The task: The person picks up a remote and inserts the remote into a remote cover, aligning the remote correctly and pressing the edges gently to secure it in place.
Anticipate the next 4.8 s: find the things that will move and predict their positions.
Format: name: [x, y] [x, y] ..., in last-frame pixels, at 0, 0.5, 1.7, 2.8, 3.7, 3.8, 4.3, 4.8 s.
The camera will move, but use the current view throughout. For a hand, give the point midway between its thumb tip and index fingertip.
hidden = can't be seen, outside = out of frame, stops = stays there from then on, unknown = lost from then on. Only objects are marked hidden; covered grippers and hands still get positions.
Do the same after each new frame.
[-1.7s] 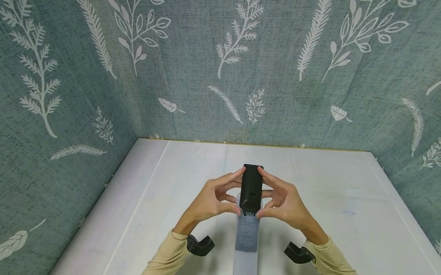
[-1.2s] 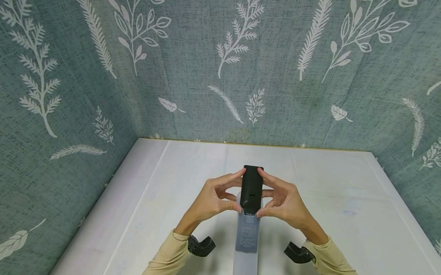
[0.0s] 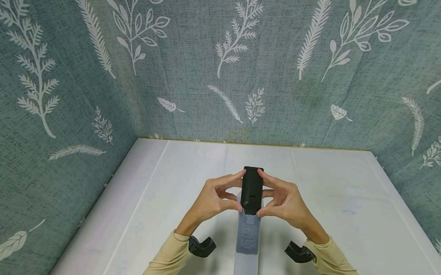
translucent silicone remote cover: [247, 245] [248, 245] [249, 245] [255, 240] [251, 241] stops
left hand: [239, 188] [238, 188] [240, 188] [244, 198] [240, 200] [240, 198] [241, 197] [242, 189]
right hand: [253, 191] [252, 191] [253, 191] [258, 179] [254, 178] [253, 179] [252, 181] [254, 196]

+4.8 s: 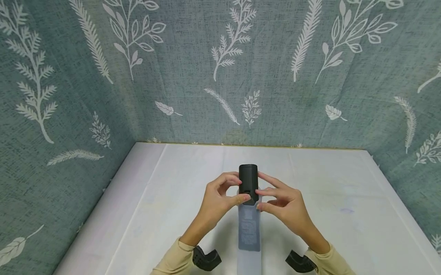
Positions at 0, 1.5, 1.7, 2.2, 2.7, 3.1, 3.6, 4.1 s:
black remote control: [249, 203] [254, 203] [253, 206] [252, 214] [252, 209] [253, 211] [251, 212] [252, 207]
left hand: [239, 189] [241, 193] [239, 202] [239, 202] [238, 197] [240, 187] [242, 186] [246, 186]
right hand: [252, 197] [255, 178] [254, 180] [249, 189] [252, 188] [255, 204] [252, 197] [254, 188]

